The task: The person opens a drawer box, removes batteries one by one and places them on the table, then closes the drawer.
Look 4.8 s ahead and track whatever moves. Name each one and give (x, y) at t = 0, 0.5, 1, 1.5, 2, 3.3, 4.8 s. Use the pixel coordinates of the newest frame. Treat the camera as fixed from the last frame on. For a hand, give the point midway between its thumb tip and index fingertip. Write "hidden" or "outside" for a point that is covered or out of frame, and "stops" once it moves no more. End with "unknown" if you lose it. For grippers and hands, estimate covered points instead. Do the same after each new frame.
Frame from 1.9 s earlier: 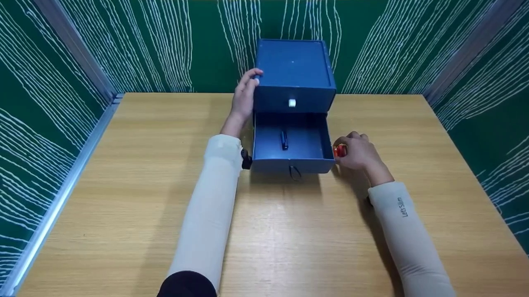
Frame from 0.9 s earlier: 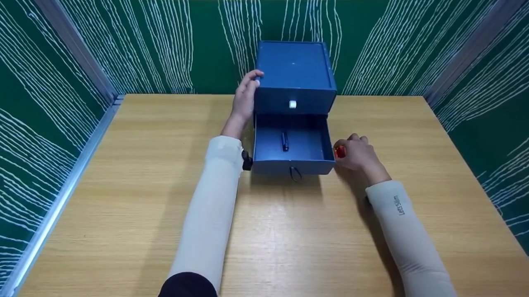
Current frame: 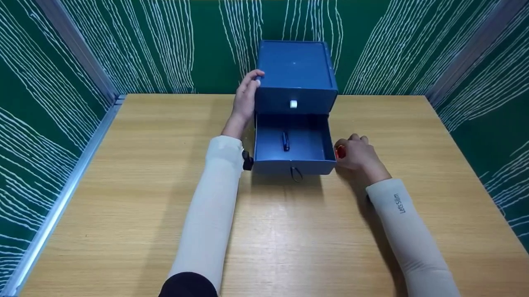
right hand: (344, 152) (345, 144) (347, 136) (348, 127) (344, 122) (309, 124) (297, 140)

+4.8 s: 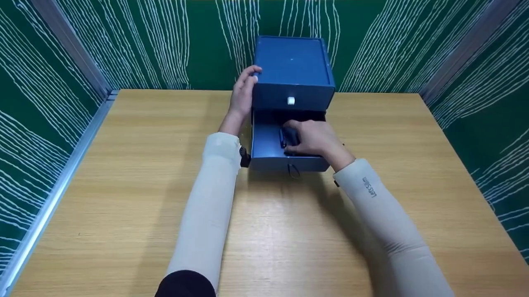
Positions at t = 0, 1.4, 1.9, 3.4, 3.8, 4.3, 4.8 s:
blue battery: (283, 138) (283, 138) (283, 139) (284, 133) (292, 126) (302, 124) (311, 125)
right hand: (295, 137) (294, 137) (295, 137) (296, 133) (304, 127) (314, 126) (323, 124)

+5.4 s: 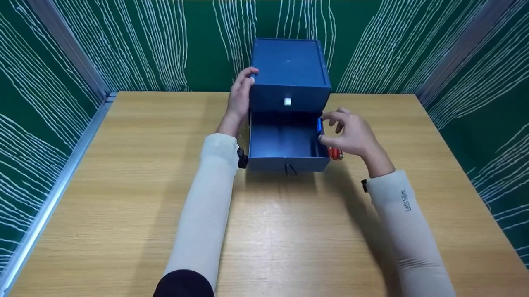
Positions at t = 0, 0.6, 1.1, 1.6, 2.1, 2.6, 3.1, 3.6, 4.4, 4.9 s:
blue battery: (320, 126) (325, 126) (330, 127) (329, 131) (328, 136) (328, 140) (328, 144) hidden hidden hidden
right hand: (331, 126) (336, 126) (340, 127) (340, 132) (339, 136) (335, 140) (336, 144) (334, 146) stops

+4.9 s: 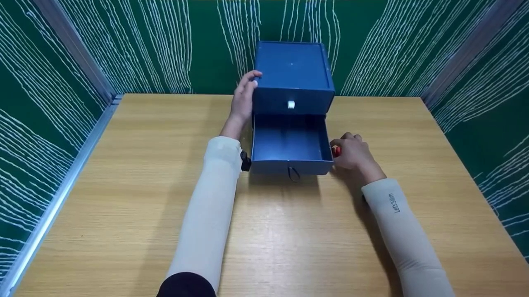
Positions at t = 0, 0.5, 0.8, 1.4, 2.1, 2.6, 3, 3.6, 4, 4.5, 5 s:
right hand: (336, 152) (338, 151) (339, 151) (338, 151) (339, 147) (344, 142) (347, 141) (349, 140) (349, 140) (346, 141) (341, 147)

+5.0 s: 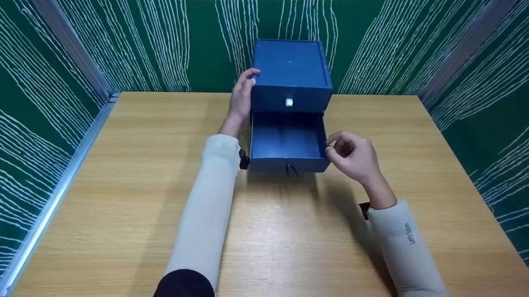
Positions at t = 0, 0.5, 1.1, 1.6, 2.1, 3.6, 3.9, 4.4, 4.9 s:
right hand: (339, 144) (336, 149) (330, 154) (322, 163) (311, 172) (304, 177) (304, 178) (304, 176) (303, 173)

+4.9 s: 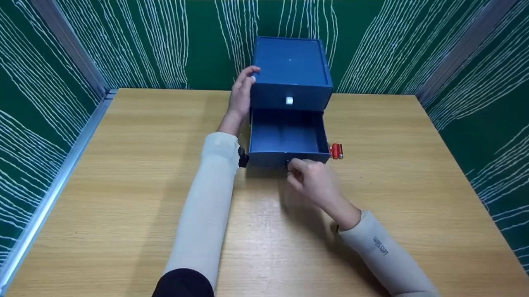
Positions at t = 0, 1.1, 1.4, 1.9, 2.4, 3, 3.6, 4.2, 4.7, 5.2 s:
blue drawer with black loop handle: (289, 141) (287, 133) (287, 129) (287, 126) (287, 123) (286, 120) stops
right hand: (302, 171) (299, 157) (298, 152) (298, 148) (299, 140) (299, 134) (300, 129) (299, 128) (306, 131) (295, 138)

